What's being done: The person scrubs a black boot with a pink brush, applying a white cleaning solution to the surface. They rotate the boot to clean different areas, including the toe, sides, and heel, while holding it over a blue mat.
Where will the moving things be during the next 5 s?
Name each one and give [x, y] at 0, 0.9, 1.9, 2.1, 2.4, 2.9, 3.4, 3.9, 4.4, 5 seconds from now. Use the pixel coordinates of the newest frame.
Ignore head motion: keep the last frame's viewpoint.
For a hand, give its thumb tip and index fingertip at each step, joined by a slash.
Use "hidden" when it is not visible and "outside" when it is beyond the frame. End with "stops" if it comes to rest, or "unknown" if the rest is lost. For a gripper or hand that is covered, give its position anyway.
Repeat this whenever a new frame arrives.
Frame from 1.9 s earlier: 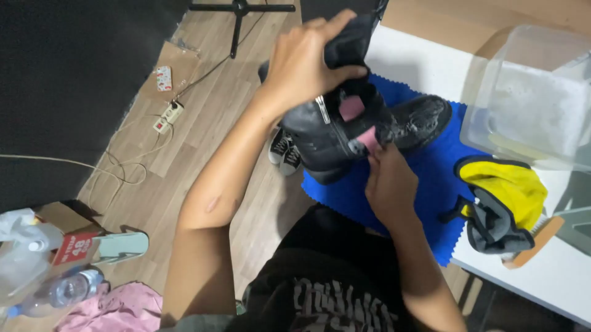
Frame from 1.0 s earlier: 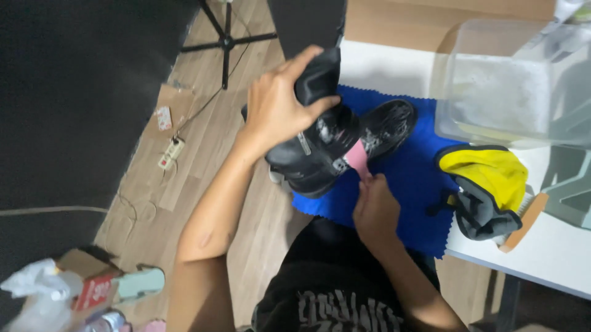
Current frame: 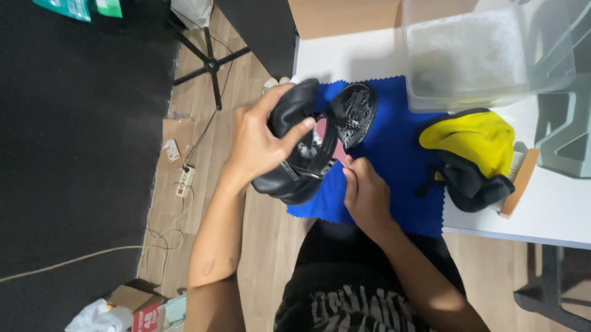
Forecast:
black leather boot: [309, 150] [306, 151] [323, 166] [331, 170] [332, 169] [315, 173] [296, 157] [310, 148] [312, 155] [301, 156]
pink brush: [342, 156] [349, 153] [396, 182] [402, 173] [400, 185] [414, 143] [436, 161] [379, 193] [425, 172] [389, 141]
left hand: [312, 123]/[300, 87] [307, 116]/[296, 82] [342, 163]/[303, 134] [330, 142]/[302, 125] [333, 140]/[312, 108] [313, 128]/[290, 120] [312, 184]/[307, 192] [323, 180]/[317, 175] [319, 194]/[330, 183] [322, 163]/[314, 139]
right hand: [345, 167]/[350, 172] [352, 171]/[356, 179] [404, 201]/[408, 188] [411, 196]/[420, 172] [419, 200]/[413, 192] [433, 152]/[453, 151] [480, 158]/[477, 176] [389, 217]/[388, 198] [414, 206]/[432, 196] [413, 117]/[411, 126]

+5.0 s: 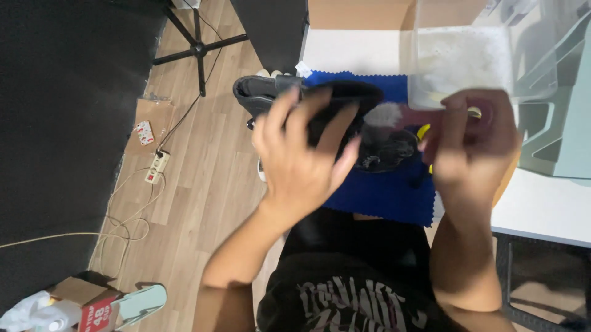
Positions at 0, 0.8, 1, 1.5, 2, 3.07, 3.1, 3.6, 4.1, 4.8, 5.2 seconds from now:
black leather boot: [337, 124] [359, 151] [354, 156] [358, 155] [355, 143] [360, 149] [360, 150] [353, 139] [354, 134] [361, 131] [325, 163]
pink brush: [425, 118] [395, 116] [363, 127] [353, 97] [356, 116] [340, 102] [340, 104] [353, 104] [360, 101] [374, 95] [455, 114]
left hand: [359, 132]/[352, 108] [364, 143]/[344, 130] [362, 149]/[337, 145] [362, 151]/[337, 150] [343, 141]/[341, 151] [347, 139]/[338, 147] [350, 139]/[340, 146] [340, 142]/[333, 153] [341, 130]/[340, 143] [348, 134]/[338, 141] [329, 223]/[322, 242]
right hand: [454, 95]/[449, 105] [415, 74]/[409, 91] [377, 91]/[387, 93] [336, 100]/[359, 119] [366, 117]/[339, 106] [345, 108]/[344, 113] [344, 115]/[342, 117] [355, 105]/[345, 103] [354, 101]/[341, 101] [377, 73]/[371, 90] [536, 99]/[502, 113]

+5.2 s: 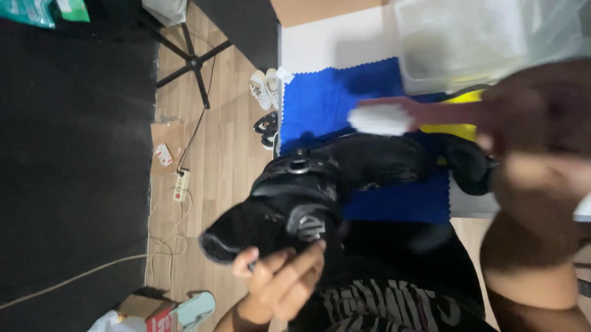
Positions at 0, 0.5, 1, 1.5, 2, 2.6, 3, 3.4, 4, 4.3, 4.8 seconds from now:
black leather boot: [309, 186] [299, 201] [324, 173] [317, 169] [313, 168] [308, 169] [309, 176] [298, 177] [307, 169] [319, 162] [325, 162]
pink brush: [439, 113] [443, 163] [397, 119] [405, 127] [349, 128] [334, 138] [342, 143] [330, 148] [408, 135] [398, 151] [377, 118]
left hand: [321, 253]/[318, 272] [311, 280]/[318, 292] [315, 153]/[303, 147] [314, 124]/[296, 118] [309, 113]/[292, 113] [308, 118]/[292, 119] [314, 127]/[295, 120] [302, 148]/[284, 143] [309, 135]/[294, 136] stops
right hand: [532, 85]/[495, 103] [486, 202]/[485, 168] [420, 94]/[424, 101] [438, 113]/[445, 117] [346, 104]/[364, 106] [321, 139]/[342, 134] [336, 128]/[344, 123] [327, 131]/[334, 122] [436, 113]/[440, 119] [410, 125]/[419, 135] [403, 85]/[405, 94]

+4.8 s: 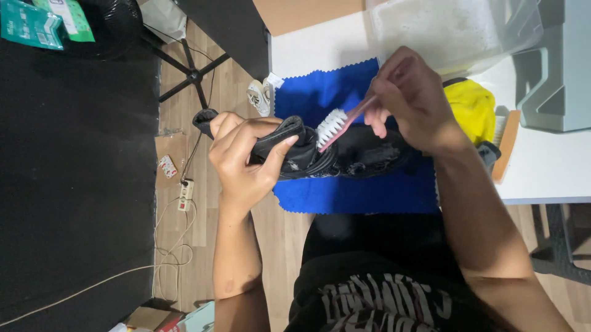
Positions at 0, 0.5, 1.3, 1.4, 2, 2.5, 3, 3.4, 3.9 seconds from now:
black leather boot: [309, 155] [303, 160] [292, 169] [289, 168] [299, 167] [293, 166] [276, 155] [287, 153] [290, 155]
pink brush: [356, 112] [324, 137] [319, 145] [318, 144] [331, 145] [317, 142] [326, 137] [326, 144] [325, 147]
left hand: [293, 131]/[278, 135] [292, 130]/[280, 134] [290, 153]/[282, 159] [287, 151]/[280, 156] [299, 145]/[293, 147] [294, 157]/[285, 158] [298, 193]/[297, 190] [332, 192]/[321, 163] [329, 201]/[323, 164]
right hand: [376, 80]/[379, 88] [310, 135]/[322, 127] [307, 138]/[313, 130] [305, 135]/[312, 127] [323, 126]/[332, 118] [293, 126]/[306, 121] [306, 110]/[323, 106] [308, 116]/[321, 116] [306, 117]/[318, 119]

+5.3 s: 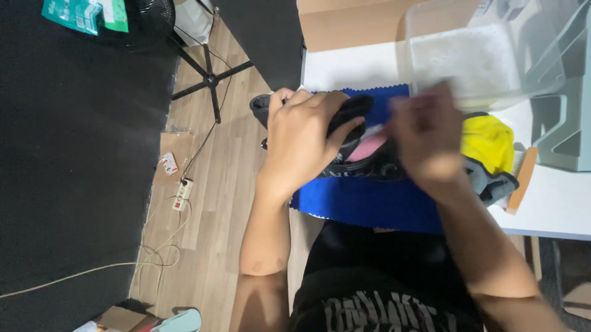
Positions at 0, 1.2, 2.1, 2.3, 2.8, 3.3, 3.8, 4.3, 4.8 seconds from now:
black leather boot: [344, 148] [352, 165] [334, 183] [331, 187] [338, 186] [334, 184] [336, 189] [330, 188] [343, 190]
pink brush: [380, 138] [436, 164] [418, 135] [404, 122] [408, 101] [382, 110] [381, 117] [329, 112] [344, 142]
left hand: [358, 117]/[344, 109] [355, 153]/[339, 150] [373, 142]/[356, 125] [368, 142]/[349, 130] [372, 145]/[348, 133] [347, 125]/[343, 135] [334, 132]/[337, 144] [309, 152]/[316, 152] [342, 190]/[319, 188]
right hand: [396, 100]/[411, 108] [456, 176]/[452, 167] [434, 105]/[429, 126] [398, 106]/[406, 124] [420, 76]/[408, 98] [392, 117]/[376, 130] [376, 123]/[376, 134] [358, 127]/[335, 134] [353, 137]/[348, 157]

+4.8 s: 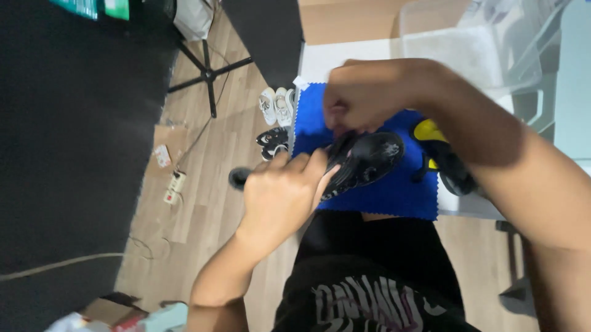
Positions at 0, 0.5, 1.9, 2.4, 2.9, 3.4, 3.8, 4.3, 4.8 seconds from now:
black leather boot: [337, 166] [349, 169] [353, 168] [348, 170] [338, 174] [305, 149] [294, 144] [291, 141] [298, 142]
pink brush: [340, 124] [353, 142] [358, 142] [337, 116] [429, 56] [356, 180] [342, 175] [340, 170] [359, 166]
left hand: [337, 166]/[315, 164] [318, 161]/[325, 151] [327, 157]/[322, 145] [320, 153]/[320, 137] [320, 150]/[309, 144] [276, 94]/[262, 90] [275, 89]/[258, 100] [273, 88]/[256, 97] [274, 85]/[260, 65]
right hand: [348, 119]/[343, 140] [332, 126]/[340, 127] [361, 107]/[366, 110] [361, 112]/[357, 121] [449, 98]/[438, 98] [372, 198]/[367, 193] [354, 191]/[345, 181] [350, 183]/[341, 173] [373, 182]/[368, 173]

